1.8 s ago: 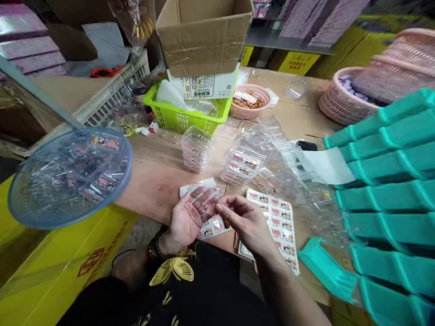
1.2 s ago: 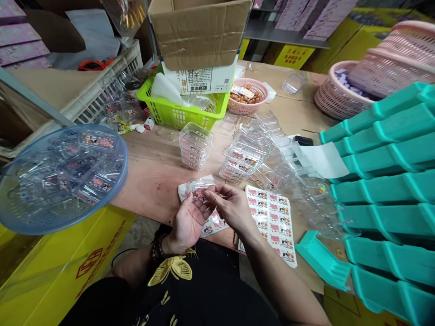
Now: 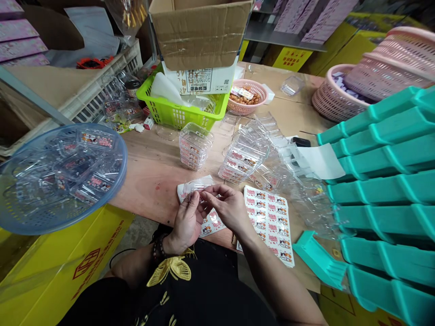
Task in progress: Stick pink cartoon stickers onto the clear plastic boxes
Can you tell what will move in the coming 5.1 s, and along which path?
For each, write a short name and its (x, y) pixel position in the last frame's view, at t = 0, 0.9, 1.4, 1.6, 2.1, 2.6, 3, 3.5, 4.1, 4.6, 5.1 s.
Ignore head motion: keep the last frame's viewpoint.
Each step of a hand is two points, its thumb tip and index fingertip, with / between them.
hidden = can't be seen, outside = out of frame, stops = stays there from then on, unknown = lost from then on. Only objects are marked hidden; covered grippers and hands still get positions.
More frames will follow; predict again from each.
pink cartoon sticker sheet: (209, 219) (206, 208) (205, 200) (205, 200) (205, 200) (205, 200) (206, 210) (203, 207) (203, 220) (204, 226) (210, 223)
clear plastic box: (200, 198) (156, 167) (153, 165) stops
clear plastic box: hidden hidden hidden hidden (161, 189) (287, 217) (281, 218) stops
left hand: (199, 191)/(202, 192) (157, 165)/(152, 165) unknown
right hand: (200, 193)/(203, 194) (178, 189)/(173, 178) (163, 129)/(167, 123) (161, 129)/(165, 126) (161, 202)/(177, 162) (264, 211)/(283, 198) (208, 190)/(215, 177) (206, 193)/(206, 193) (221, 210)/(217, 207) (217, 210)/(218, 212) (227, 210)/(220, 209)

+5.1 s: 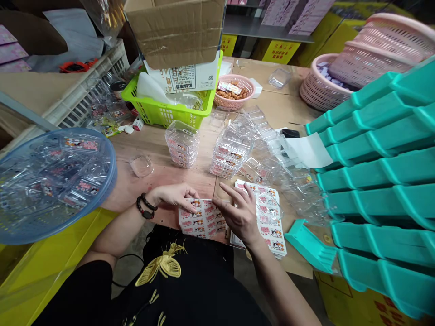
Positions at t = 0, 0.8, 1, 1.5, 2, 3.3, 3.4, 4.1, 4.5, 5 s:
pink cartoon sticker sheet: (203, 218) (176, 219) (172, 233) (160, 231) (158, 240) (142, 236) (135, 243) (131, 235) (152, 222) (207, 211)
clear plastic box: (267, 210) (284, 209) (256, 197) (225, 185) (222, 185) (224, 203) (238, 196) (133, 156) (137, 159) (141, 163)
pink cartoon sticker: (207, 200) (322, 171) (282, 162) (243, 198) (231, 190) (215, 208) hidden hidden hidden hidden
left hand: (199, 216)/(200, 209) (202, 177)/(204, 190) (224, 181)/(235, 204) (211, 176)/(226, 176) (207, 180)/(221, 173) (198, 188)/(217, 202) (193, 186)/(210, 198) (123, 174)/(138, 182) (134, 155)/(147, 162) (211, 196)/(208, 192)
right hand: (217, 204)/(211, 204) (268, 209)/(316, 178) (254, 206)/(283, 159) (253, 201)/(250, 199) (236, 191)/(235, 193) (222, 214)/(231, 181) (229, 208)/(241, 176) (136, 159)/(143, 145) (151, 173)/(151, 176) (220, 202)/(221, 196)

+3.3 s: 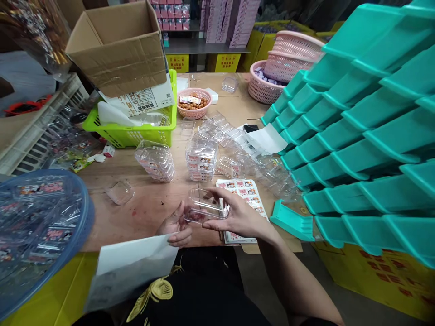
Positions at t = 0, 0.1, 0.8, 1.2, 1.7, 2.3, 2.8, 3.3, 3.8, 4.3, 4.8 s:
pink cartoon sticker sheet: (130, 269) (124, 279) (116, 273) (138, 250) (193, 221) (214, 236) (205, 225) (180, 230) (196, 231) (197, 237) (180, 258)
clear plastic box: (206, 206) (214, 197) (107, 184) (111, 186) (116, 189) stops
clear plastic box: hidden hidden hidden hidden hidden hidden hidden (218, 124) (270, 158) (254, 203) (211, 198)
pink cartoon sticker: hidden hidden hidden hidden hidden hidden (273, 118) (290, 118) (310, 118) hidden hidden
left hand: (180, 199)/(200, 207) (174, 198)/(193, 206) (97, 207)/(116, 211) (105, 185)/(122, 188) (190, 204)/(189, 201) (211, 213)/(207, 214) (206, 208)/(203, 205) (172, 203)/(168, 210) (221, 181)/(239, 195) (225, 195)/(227, 203) (203, 208)/(199, 210)
right hand: (204, 219)/(206, 185) (208, 211)/(212, 178) (111, 187)/(116, 170) (124, 199)/(128, 201) (200, 208)/(201, 201) (217, 210)/(209, 211) (250, 150)/(274, 123) (216, 129)/(235, 104) (274, 174)/(296, 131) (272, 216)/(291, 178) (257, 216)/(275, 182)

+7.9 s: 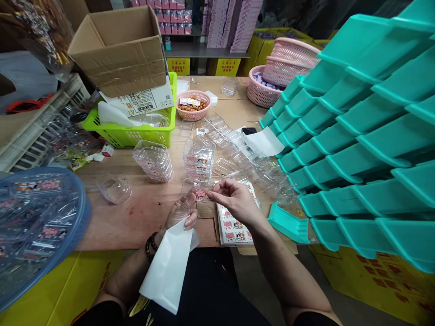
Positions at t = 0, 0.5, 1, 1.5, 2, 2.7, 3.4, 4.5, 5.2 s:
pink cartoon sticker sheet: (169, 265) (169, 264) (163, 266) (161, 264) (164, 269) (160, 280) (150, 287) (150, 281) (136, 284)
pink cartoon sticker: (200, 193) (200, 191) (194, 192) (197, 191) (204, 193) (210, 224) (198, 213) (196, 208) (196, 206)
left hand: (191, 198)/(198, 189) (191, 194)/(193, 181) (181, 191)/(189, 187) (177, 188)/(193, 186) (177, 195)/(182, 198) (174, 199)/(181, 203) (175, 197)/(186, 202) (177, 199)/(184, 199) unknown
right hand: (205, 192)/(214, 194) (206, 192)/(218, 188) (205, 194)/(208, 183) (211, 188)/(211, 192) (211, 191)/(210, 193) (217, 226)/(220, 229) (207, 212)/(213, 213) (201, 206)/(212, 207) (200, 205)/(211, 204)

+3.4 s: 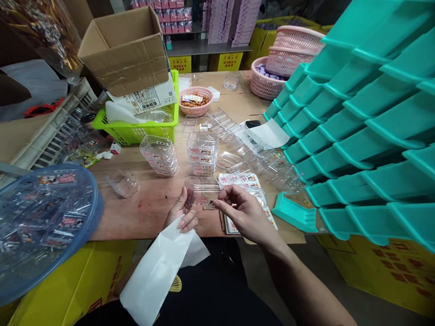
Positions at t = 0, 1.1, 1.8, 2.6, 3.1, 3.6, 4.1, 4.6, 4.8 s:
pink cartoon sticker sheet: (161, 269) (161, 264) (148, 267) (134, 270) (153, 243) (193, 196) (198, 210) (200, 208) (199, 204)
clear plastic box: (202, 191) (200, 190) (199, 189) (195, 192) (162, 196) stops
right hand: (212, 199)/(219, 201) (207, 194)/(217, 196) (206, 192)/(216, 193) (188, 201)/(192, 179) (156, 203)/(157, 195) (206, 207)/(197, 207) (212, 199)/(214, 193) (213, 193)/(214, 194) (219, 197)/(214, 198)

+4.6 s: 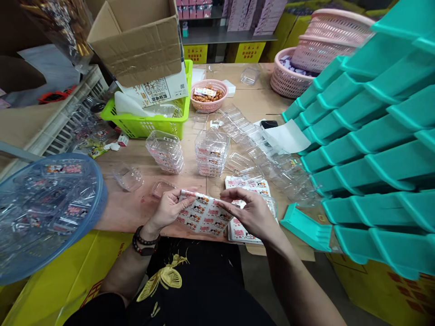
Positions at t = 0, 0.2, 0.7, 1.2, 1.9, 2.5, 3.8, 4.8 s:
pink cartoon sticker sheet: (203, 213) (202, 209) (206, 218) (199, 256) (224, 254) (224, 261) (222, 261) (174, 221)
clear plastic box: hidden hidden hidden (270, 204) (251, 185) (250, 192) (239, 191) (164, 189)
pink cartoon sticker: hidden hidden hidden hidden (336, 188) (247, 198) (237, 194) hidden
left hand: (197, 200)/(196, 193) (198, 198)/(198, 193) (194, 198)/(193, 203) (250, 231)/(253, 208) (240, 207)/(239, 204) (237, 187)/(239, 193) (235, 189)/(235, 193) (136, 180)/(148, 183)
right hand: (219, 199)/(219, 199) (224, 203)/(219, 204) (265, 214)/(301, 186) (256, 212)/(307, 183) (317, 213)/(334, 195) (255, 200)/(251, 202) (241, 190)/(247, 192) (169, 189)/(170, 179)

